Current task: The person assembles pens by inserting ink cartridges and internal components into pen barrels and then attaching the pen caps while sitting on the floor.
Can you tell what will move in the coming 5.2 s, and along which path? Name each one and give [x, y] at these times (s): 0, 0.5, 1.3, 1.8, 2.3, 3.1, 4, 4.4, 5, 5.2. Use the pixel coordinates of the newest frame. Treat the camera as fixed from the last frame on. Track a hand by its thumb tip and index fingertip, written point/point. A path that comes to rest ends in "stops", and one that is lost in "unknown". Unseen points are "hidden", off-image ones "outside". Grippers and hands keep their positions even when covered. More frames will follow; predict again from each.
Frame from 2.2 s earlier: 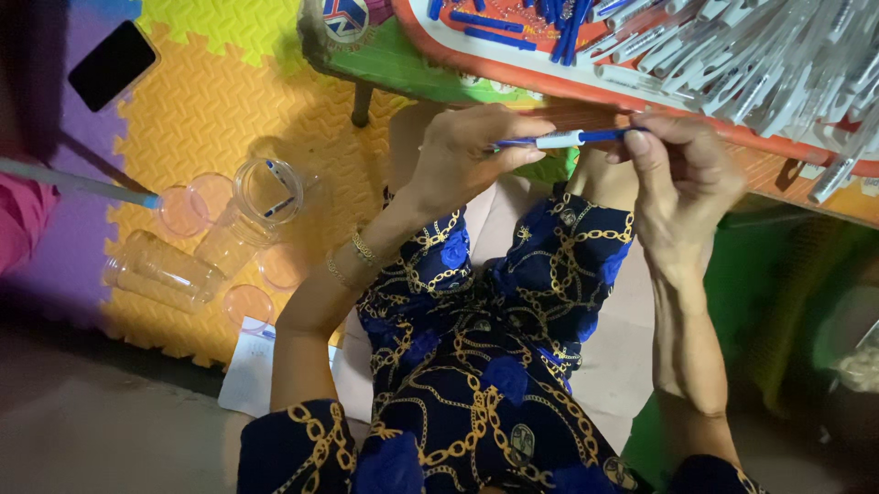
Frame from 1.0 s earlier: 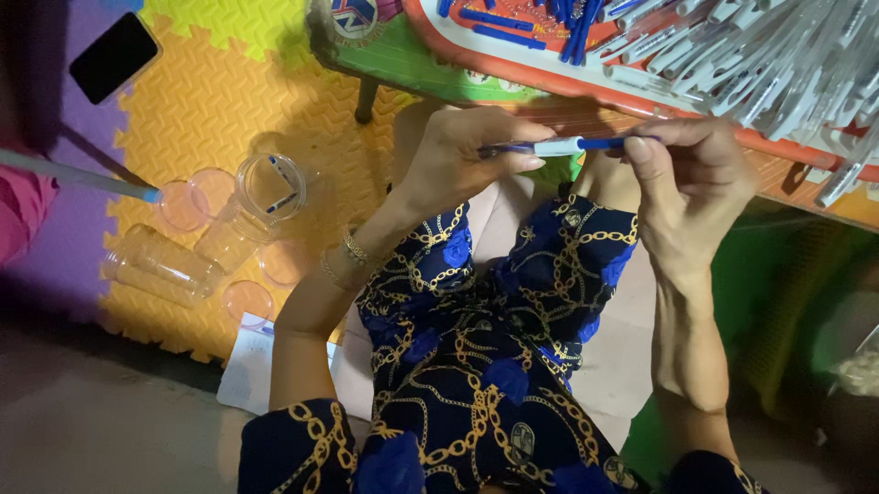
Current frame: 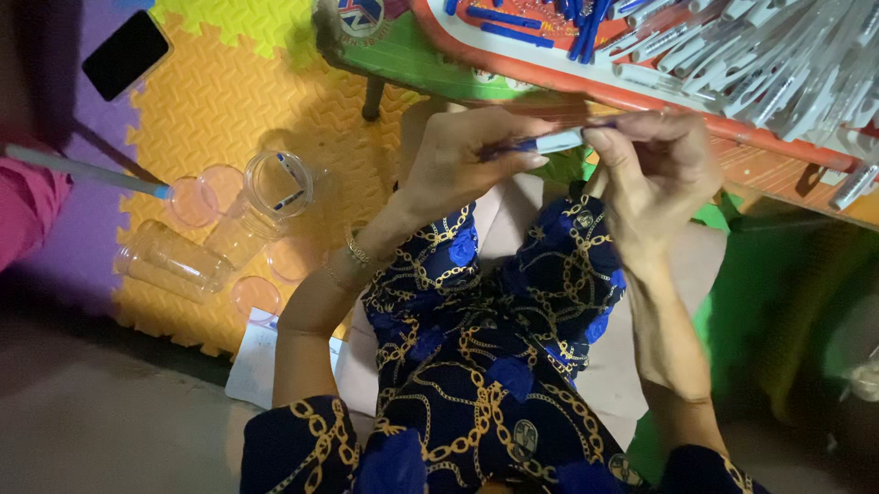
clear pen with white clip and blue insert: [538, 144] [532, 137] [537, 145] [541, 154] [536, 151] [537, 153] [548, 159] [559, 159] [564, 153] [566, 153]
left hand: [542, 160]/[550, 123] [541, 153]/[544, 114] [545, 161]/[557, 119] [543, 163]/[565, 128] [549, 156]/[568, 124] [541, 167]/[556, 137] [548, 178]/[566, 148] [541, 177]/[558, 151] [549, 166]/[563, 142] [552, 172]/[568, 140]
right hand: [593, 128]/[628, 130] [581, 120]/[589, 114] [585, 133]/[581, 121] [595, 126]/[598, 128] [578, 137]/[586, 136] [589, 141]/[597, 141] [611, 151]/[618, 132] [704, 139]/[704, 151] [686, 133]/[676, 146] [694, 127]/[684, 152]

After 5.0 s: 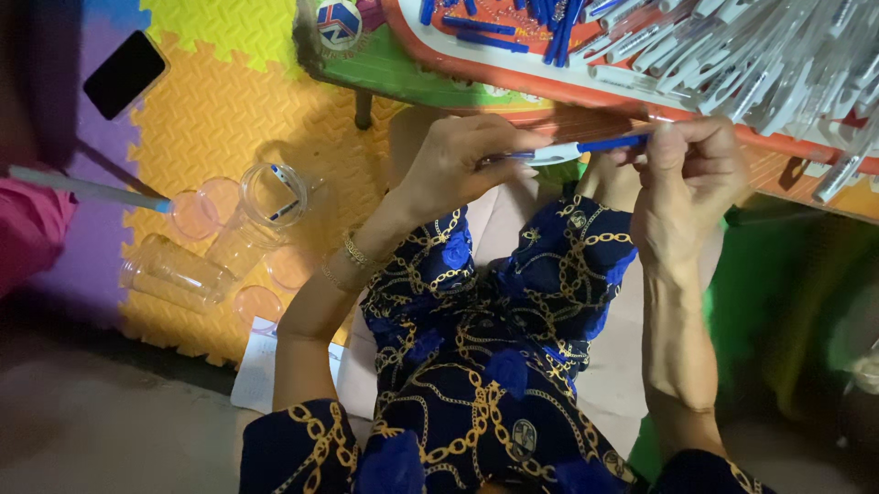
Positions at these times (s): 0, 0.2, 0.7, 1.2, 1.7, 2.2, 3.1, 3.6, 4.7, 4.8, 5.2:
clear pen with white clip and blue insert: [547, 154] [549, 153] [557, 158] [558, 161] [550, 165] [535, 165] [337, 143] [386, 141] [619, 141] [618, 138] [600, 137]
left hand: [533, 167]/[545, 143] [537, 172]/[550, 140] [542, 174]/[557, 148] [545, 175]/[561, 149] [545, 174]/[566, 155] [531, 179]/[548, 153] [334, 153]/[333, 115] [395, 148]/[398, 120] [584, 157]/[609, 127] [585, 165]/[611, 122] [568, 147]/[582, 123]
right hand: [665, 130]/[659, 143] [673, 123]/[667, 148] [662, 134]/[663, 145] [648, 148]/[656, 153] [620, 157]/[615, 156] [593, 160]/[605, 156] [391, 124]/[394, 115] [417, 131]/[428, 115] [752, 116]/[744, 126] [751, 116]/[742, 127] [729, 107]/[733, 125]

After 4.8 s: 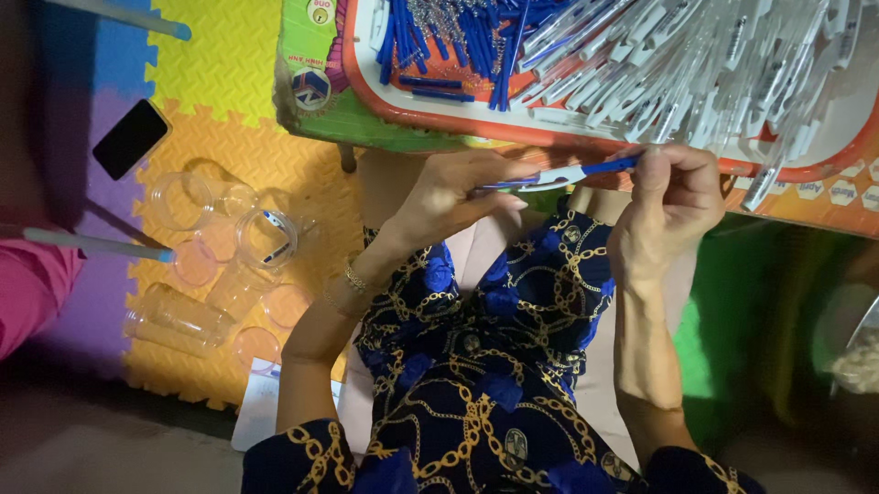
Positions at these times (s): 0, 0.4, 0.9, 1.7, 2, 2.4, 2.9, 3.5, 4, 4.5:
clear pen with white clip and blue insert: [547, 178] [536, 177] [526, 177] [518, 184] [521, 183] [523, 181] [523, 181] [514, 200] [514, 221] [493, 207]
left hand: [520, 205]/[537, 166] [509, 188]/[517, 166] [504, 188]/[512, 166] [510, 192]/[517, 171] [510, 193]/[516, 172] [518, 191]/[521, 170] [510, 192]/[523, 168] [501, 212]/[521, 185] [502, 231]/[514, 209] [495, 212]/[507, 179]
right hand: [655, 153]/[655, 161] [643, 144]/[651, 159] [626, 144]/[632, 150] [584, 177]/[589, 168] [583, 173]/[601, 170] [560, 186]/[575, 167] [574, 160]/[574, 170] [569, 186]/[559, 180] [551, 216]/[548, 210] [531, 196]/[529, 180]

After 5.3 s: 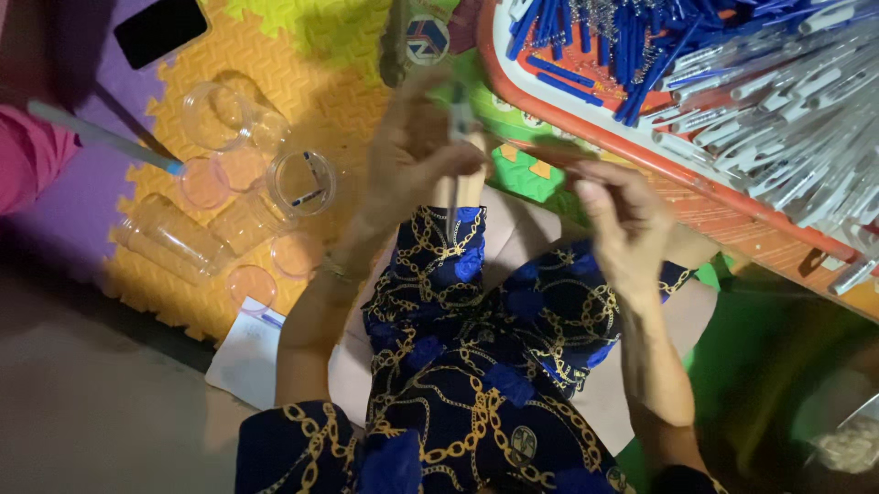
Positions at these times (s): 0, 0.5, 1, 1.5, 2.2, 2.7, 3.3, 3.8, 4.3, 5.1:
clear pen with white clip and blue insert: [456, 154] [554, 190] [553, 184] [544, 182] [576, 176] [607, 185] [616, 191] [611, 193] stops
left hand: [483, 151]/[449, 73] [544, 208]/[561, 177] [545, 188]/[564, 162] [543, 200]/[561, 160] [601, 182]/[625, 165] [626, 185]/[645, 147] [618, 183]/[639, 167] [616, 186]/[636, 170] [610, 192]/[629, 170] [604, 186]/[622, 173]
right hand: [582, 185]/[579, 168] [556, 178]/[561, 161] [571, 191]/[580, 155] [572, 190]/[583, 142] [645, 147]/[656, 127] [686, 147]/[683, 143] [701, 141]/[692, 143] [687, 146]/[688, 150] [668, 162]/[672, 159] [678, 168]/[671, 158]

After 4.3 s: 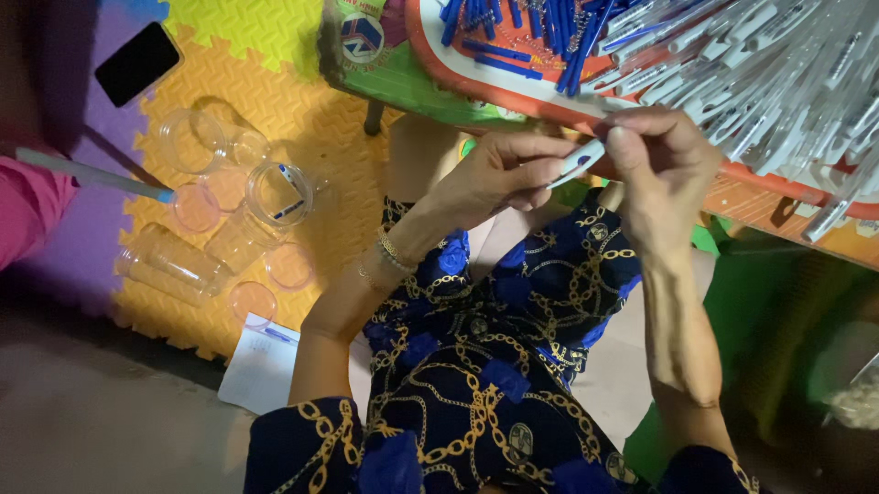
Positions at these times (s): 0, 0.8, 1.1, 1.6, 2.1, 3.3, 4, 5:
clear pen with white clip and blue insert: [558, 174] [555, 173] [559, 174] [583, 171] [566, 176] [585, 157] [581, 163] [572, 169]
left hand: [557, 168]/[576, 144] [552, 163]/[571, 148] [560, 161]/[582, 151] [587, 160]/[618, 146] [582, 154]/[610, 146] [569, 165]/[583, 178] [574, 172]/[584, 182] [574, 174]/[598, 159]
right hand: [610, 131]/[615, 127] [618, 135]/[610, 126] [619, 140]/[614, 124] [677, 95]/[671, 101] [640, 129]/[633, 131] [705, 103]/[702, 98] [660, 122]/[674, 117] [621, 154]/[623, 152]

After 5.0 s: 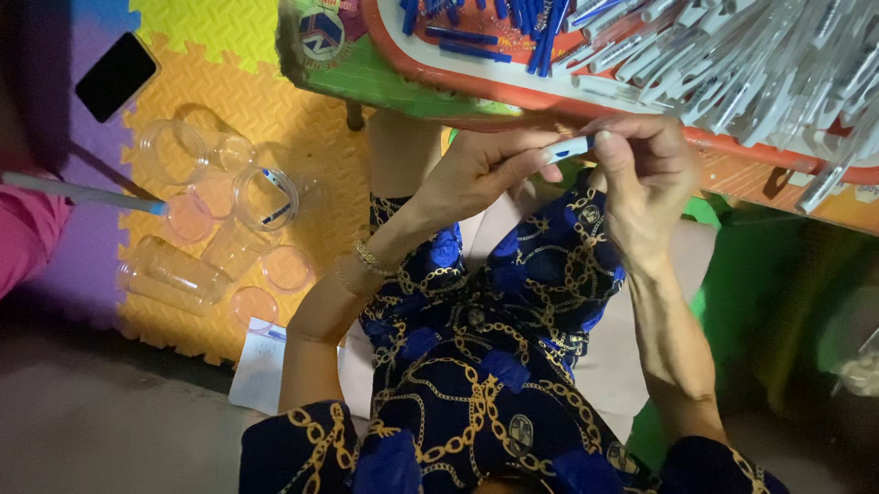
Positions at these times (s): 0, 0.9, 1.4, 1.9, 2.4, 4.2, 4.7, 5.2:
clear pen with white clip and blue insert: [549, 154] [549, 157] [549, 159] [555, 157] [566, 161] [258, 196] [252, 204] [252, 204]
left hand: [550, 159]/[574, 142] [546, 175]/[559, 149] [549, 177]/[560, 141] [555, 174]/[568, 142] [580, 176]/[597, 151] [248, 193]/[232, 186] [397, 22]/[397, 1] [448, 14]/[427, 17]
right hand: [601, 134]/[603, 131] [637, 136]/[639, 138] [639, 147]/[642, 146] [645, 143]/[646, 148] [617, 163]/[617, 140] unknown

